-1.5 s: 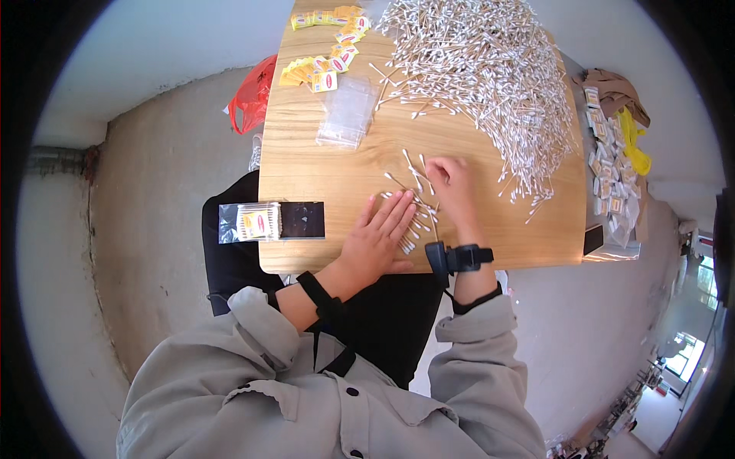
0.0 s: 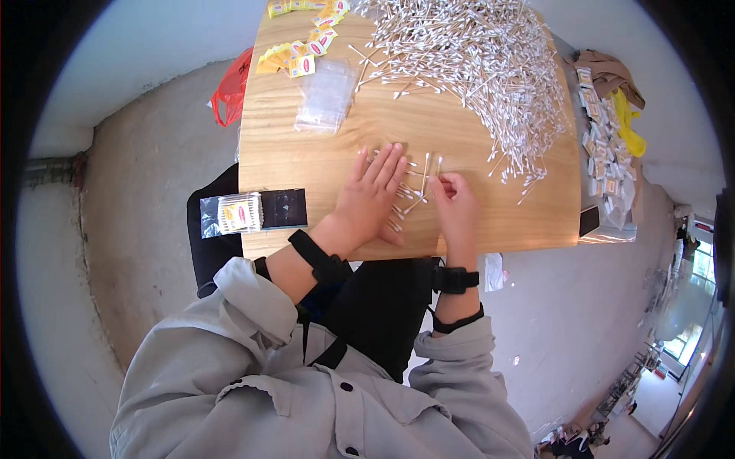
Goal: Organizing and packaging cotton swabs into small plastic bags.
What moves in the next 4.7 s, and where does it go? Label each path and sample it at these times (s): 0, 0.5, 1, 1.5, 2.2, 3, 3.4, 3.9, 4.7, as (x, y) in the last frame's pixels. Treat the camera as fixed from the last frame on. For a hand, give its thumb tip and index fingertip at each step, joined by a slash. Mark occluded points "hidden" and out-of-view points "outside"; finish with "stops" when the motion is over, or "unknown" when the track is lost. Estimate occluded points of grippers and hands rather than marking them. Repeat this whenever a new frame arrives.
left hand: (396, 244)/(402, 159) (392, 251)/(408, 171) (389, 254)/(406, 175) (388, 254)/(408, 172) (401, 249)/(401, 169) (395, 256)/(390, 172) (399, 256)/(403, 173) (385, 253)/(382, 165) (388, 256)/(373, 169)
right hand: (434, 182)/(442, 181) (433, 169)/(435, 162) (448, 207)/(454, 202) (439, 177)/(436, 169) (463, 200)/(457, 186) (454, 194)/(443, 168) (455, 195)/(443, 171) (454, 189)/(444, 165) (435, 194)/(429, 168)

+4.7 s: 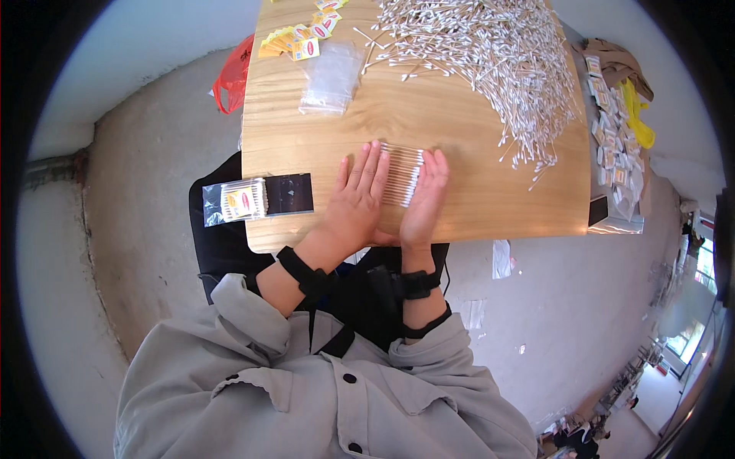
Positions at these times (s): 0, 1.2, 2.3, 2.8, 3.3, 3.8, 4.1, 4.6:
bunch of cotton swabs: (400, 179) (392, 181) (391, 192) (318, 190) (313, 189) (298, 191) stops
labelled bag of cotton swabs: (237, 201) (237, 201) (237, 201) (237, 201) (237, 201) (237, 201) (237, 201) (259, 196)
left hand: (397, 242)/(380, 152) (391, 233)/(368, 147) (393, 250)/(380, 174) (342, 238)/(302, 172) (339, 234)/(298, 175) (333, 239)/(291, 177) (232, 187)/(206, 175) (237, 177)/(250, 180)
right hand: (445, 178)/(438, 151) (471, 170)/(459, 146) (418, 180)/(414, 157) (355, 166)/(350, 148) (338, 163)/(342, 141) (310, 159)/(307, 133) (318, 157)/(305, 135) (312, 159)/(303, 138)

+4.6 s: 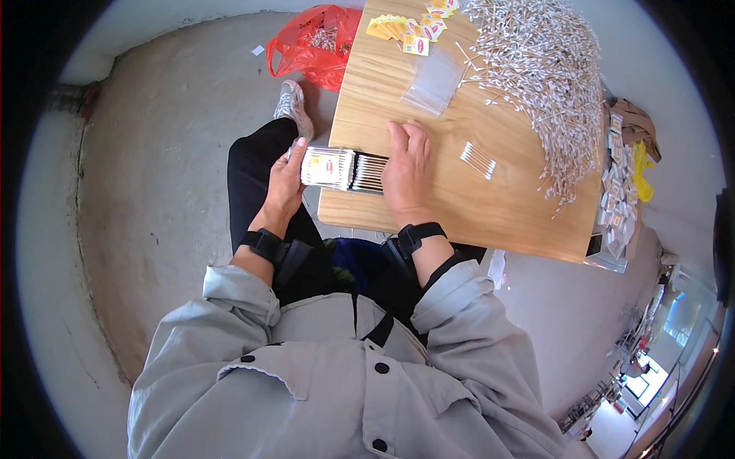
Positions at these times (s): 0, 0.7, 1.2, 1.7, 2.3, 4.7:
bunch of cotton swabs: (370, 173) (340, 169) hidden hidden hidden hidden
labelled bag of cotton swabs: (326, 168) (326, 167) (329, 167) (329, 167) (326, 156) (378, 200)
left hand: (301, 142)/(312, 148) (301, 140)/(309, 149) (307, 139)/(314, 151) (308, 141)/(315, 155) (308, 136)/(313, 150) (372, 184)/(381, 170)
right hand: (395, 146)/(392, 125) (367, 141)/(366, 119) (374, 151)/(369, 133) (375, 149)/(369, 130) (359, 143)/(359, 127) (406, 215)/(416, 182)

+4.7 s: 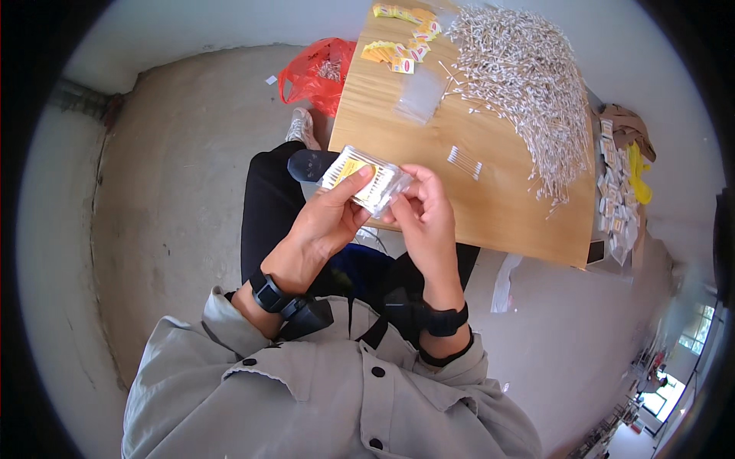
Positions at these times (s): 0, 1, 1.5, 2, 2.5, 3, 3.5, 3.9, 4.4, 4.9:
labelled bag of cotton swabs: (365, 181) (405, 216) (402, 223) (401, 231) (396, 234) (402, 235) (410, 230) (409, 219) (407, 226) (399, 220)
left hand: (361, 172)/(371, 164) (408, 218)/(407, 203) (401, 207)/(400, 200) (399, 209)/(399, 204) (399, 224)/(397, 220) (388, 221)/(382, 215) (409, 219)/(408, 213) (407, 204)/(404, 206) (410, 207)/(407, 207) (403, 204)/(400, 206)
right hand: (391, 197)/(400, 170) (430, 214)/(435, 206) (431, 215)/(435, 211) (430, 217)/(433, 215) (412, 225)/(417, 222) (426, 232)/(433, 231) (420, 222)/(420, 213) (421, 210)/(415, 207) (422, 209)/(412, 209) (422, 204)/(406, 199)

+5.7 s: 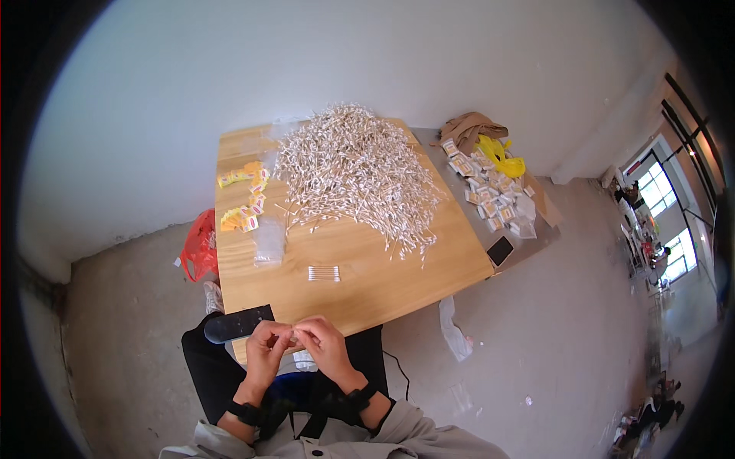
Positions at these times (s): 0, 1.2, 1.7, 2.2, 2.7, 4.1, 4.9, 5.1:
labelled bag of cotton swabs: (301, 352) (305, 347) (300, 341) (292, 325) (303, 319) hidden hidden hidden
left hand: (290, 335)/(290, 331) (294, 338)/(294, 326) (294, 339)/(294, 327) (286, 338)/(281, 318) (303, 321)/(286, 316) (289, 332)/(284, 326) (264, 340)/(261, 335) (264, 340)/(262, 334)
right hand: (300, 332)/(299, 327) (302, 326)/(302, 327) (304, 332)/(302, 324) (309, 330)/(306, 320) (314, 325)/(305, 312) (402, 255)/(399, 253) (283, 272)/(284, 264) (282, 278)/(284, 272)

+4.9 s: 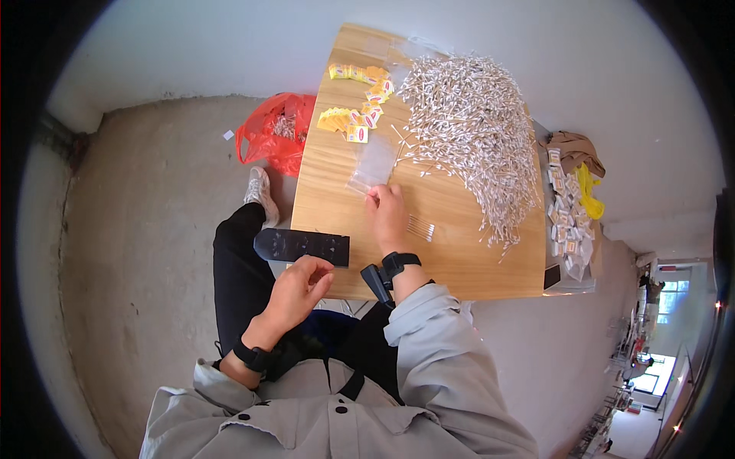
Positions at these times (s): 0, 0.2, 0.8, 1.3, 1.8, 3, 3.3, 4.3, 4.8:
empty clear plastic bag: (373, 169) (369, 178) (331, 232) (330, 256) (315, 254) (308, 293) (307, 289) (242, 258) (265, 245)
left hand: (330, 278)/(327, 270) (331, 278)/(329, 269) (330, 256)/(327, 248) (320, 258)/(324, 262) (323, 267)/(318, 271) (324, 308)/(325, 255) (325, 311)/(331, 261) (251, 270)/(245, 234) (269, 261)/(273, 223)
right hand: (368, 201)/(373, 193) (365, 207)/(370, 203) (344, 244)/(348, 243) (325, 271)/(331, 256) (330, 271)/(331, 262) (323, 282)/(319, 280) (326, 281)/(324, 281) (356, 266)/(352, 266) (362, 273)/(358, 270)

